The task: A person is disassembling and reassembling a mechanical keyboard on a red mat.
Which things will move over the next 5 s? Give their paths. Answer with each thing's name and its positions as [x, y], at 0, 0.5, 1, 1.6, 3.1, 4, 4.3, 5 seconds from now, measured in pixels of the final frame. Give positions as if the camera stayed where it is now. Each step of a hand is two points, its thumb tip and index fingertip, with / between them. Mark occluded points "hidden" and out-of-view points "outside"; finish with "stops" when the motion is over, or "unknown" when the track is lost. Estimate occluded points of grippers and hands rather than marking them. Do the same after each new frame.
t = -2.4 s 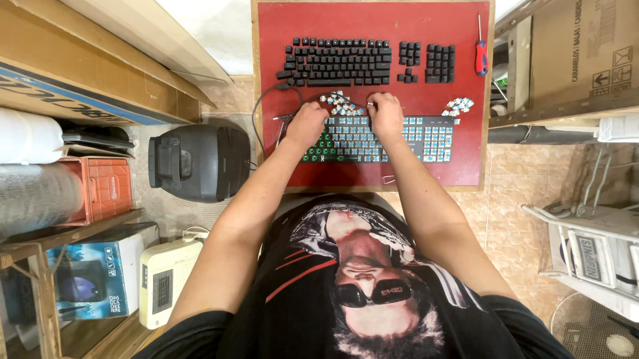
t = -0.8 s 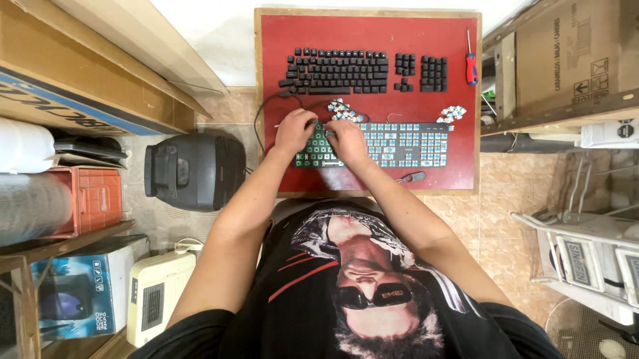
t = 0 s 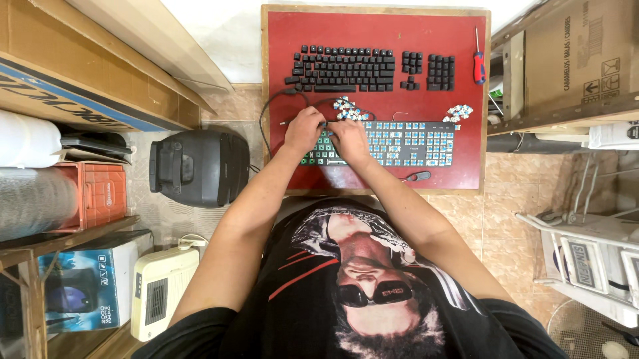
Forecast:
blue-stem keyboard switch: hidden hidden hidden hidden hidden [356, 108] [342, 127] [332, 136]
left hand: [323, 126]/[323, 122] [324, 128]/[321, 126] [332, 113]/[330, 113] [330, 115]/[328, 112] [313, 136]/[315, 127] [319, 129]/[313, 126] [320, 128]/[313, 129] [315, 131]/[313, 129]
right hand: [330, 137]/[326, 129] [331, 138]/[331, 138] [353, 117]/[350, 116] [350, 121]/[350, 119] [348, 112]/[345, 112] [347, 119]/[344, 116] [338, 131]/[335, 124] [330, 140]/[328, 131]

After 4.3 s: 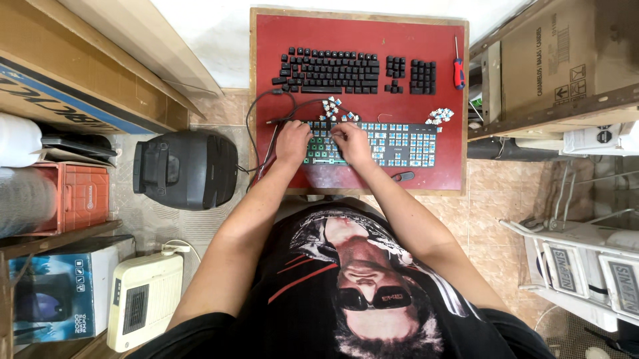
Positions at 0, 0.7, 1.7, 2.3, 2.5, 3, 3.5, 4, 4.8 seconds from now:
blue-stem keyboard switch: hidden hidden hidden hidden hidden [345, 107] [346, 105] [330, 136] hidden
left hand: [314, 133]/[306, 134] [309, 137]/[307, 134] [310, 141]/[311, 139] [331, 117]/[324, 117] [329, 117]/[325, 118] [305, 120]/[304, 117] [302, 143]/[304, 134] [306, 145]/[307, 138] [305, 144]/[305, 139]
right hand: [332, 136]/[329, 129] [324, 145]/[322, 136] [320, 146]/[325, 145] [350, 105]/[341, 100] [350, 107]/[342, 104] [346, 110]/[345, 107] [348, 104]/[345, 101] [332, 136]/[327, 132] [318, 159]/[317, 153]

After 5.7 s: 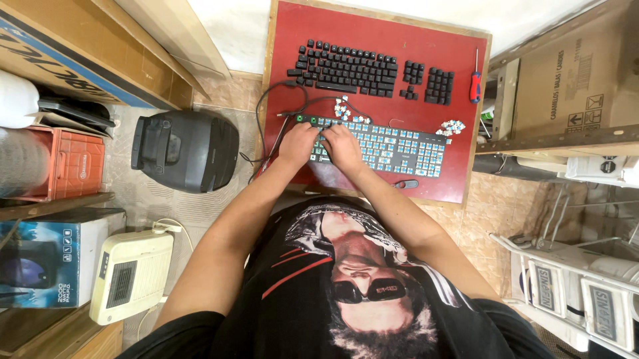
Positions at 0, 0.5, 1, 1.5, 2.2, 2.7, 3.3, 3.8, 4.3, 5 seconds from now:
blue-stem keyboard switch: hidden hidden hidden hidden [344, 131] [332, 141] [331, 145] hidden hidden hidden
left hand: [317, 137]/[313, 139] [315, 138]/[313, 137] [324, 116]/[323, 114] [345, 115]/[343, 110] [341, 138]/[344, 128] [329, 145]/[331, 137] [312, 135]/[312, 132] [312, 140]/[310, 135] [315, 140]/[315, 134] [313, 134]/[317, 133]
right hand: [320, 141]/[322, 136] [321, 136]/[325, 139] [349, 136]/[348, 131] [370, 145]/[367, 142] [347, 139]/[347, 123] [333, 146]/[333, 139] [330, 148]/[329, 142] [331, 146]/[329, 144] [333, 144]/[333, 144] [324, 145]/[327, 141]

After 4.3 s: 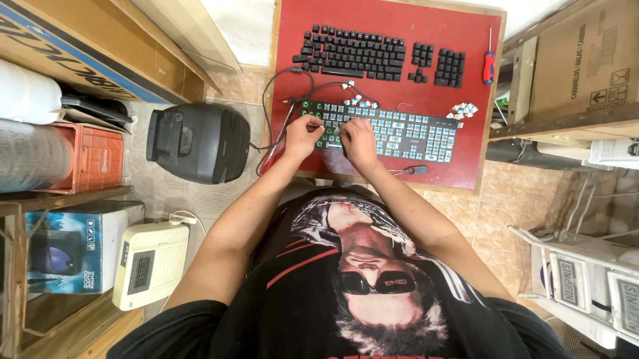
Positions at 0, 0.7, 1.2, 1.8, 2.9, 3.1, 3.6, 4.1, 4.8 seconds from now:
left hand: [323, 129]/[322, 123] [320, 122]/[325, 122] [324, 125]/[322, 124] [324, 129]/[320, 125] [330, 131]/[330, 127] [330, 131]/[330, 128] [331, 135]/[331, 137] [326, 136]/[331, 134] [330, 139]/[328, 139]
right hand: [341, 132]/[341, 132] [332, 133]/[335, 129] [337, 133]/[335, 132] [334, 130]/[336, 130] [354, 134]/[349, 131] [359, 134]/[352, 132] [373, 112]/[367, 107] [354, 108]/[354, 107] [353, 109]/[350, 106]

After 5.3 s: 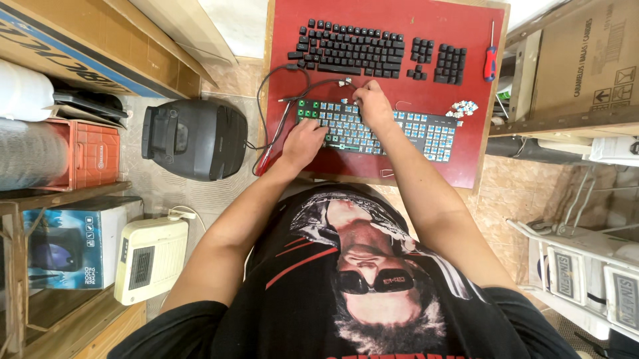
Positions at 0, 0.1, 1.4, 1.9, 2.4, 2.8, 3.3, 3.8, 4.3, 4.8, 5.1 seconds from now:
blue-stem keyboard switch: [356, 102] [357, 103] [341, 129] [341, 139] [343, 140] [339, 140] [339, 139] hidden hidden hidden hidden
left hand: [323, 134]/[326, 131] [321, 139]/[326, 131] [324, 134]/[327, 130] [336, 135]/[334, 134] [337, 137]/[337, 135] [335, 136]/[336, 133] [335, 133]/[335, 131] [336, 134]/[333, 138] [339, 139]/[337, 137] [318, 128]/[322, 124] [316, 130]/[322, 126]
right hand: [357, 100]/[354, 99] [357, 99]/[356, 99] [345, 130]/[339, 125] [348, 137]/[342, 134] [351, 136]/[344, 132] [347, 139]/[340, 138] [347, 139]/[338, 135] [347, 138]/[340, 135] [371, 96]/[359, 93] [363, 97]/[364, 95] [361, 99]/[360, 90]

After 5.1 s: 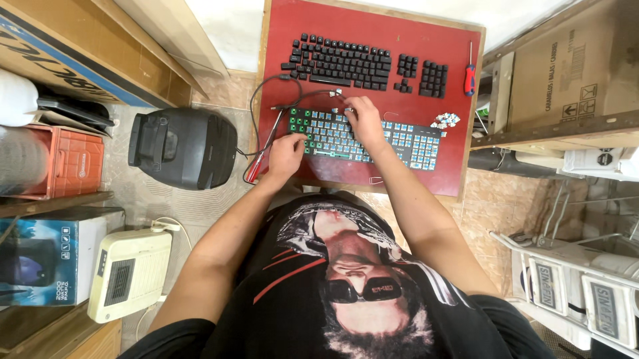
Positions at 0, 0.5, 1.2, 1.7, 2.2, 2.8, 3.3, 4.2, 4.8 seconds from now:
blue-stem keyboard switch: [349, 110] [319, 144] [310, 149] hidden hidden hidden hidden hidden hidden
blue-stem keyboard switch: hidden hidden hidden hidden hidden hidden [348, 113] [318, 148] hidden
left hand: [302, 140]/[308, 137] [318, 149]/[318, 139] [315, 151]/[311, 142] [316, 151]/[311, 148] [315, 152]/[312, 154] [308, 156]/[311, 149] [299, 160]/[302, 156] [318, 149]/[317, 143] [313, 150]/[311, 147]
right hand: [345, 112]/[345, 104] [319, 145]/[315, 137] [335, 141]/[328, 136] [340, 137]/[334, 133] [325, 149]/[319, 146] [334, 134]/[328, 128] [353, 113]/[350, 113] [320, 147]/[316, 142] [327, 143]/[319, 142]

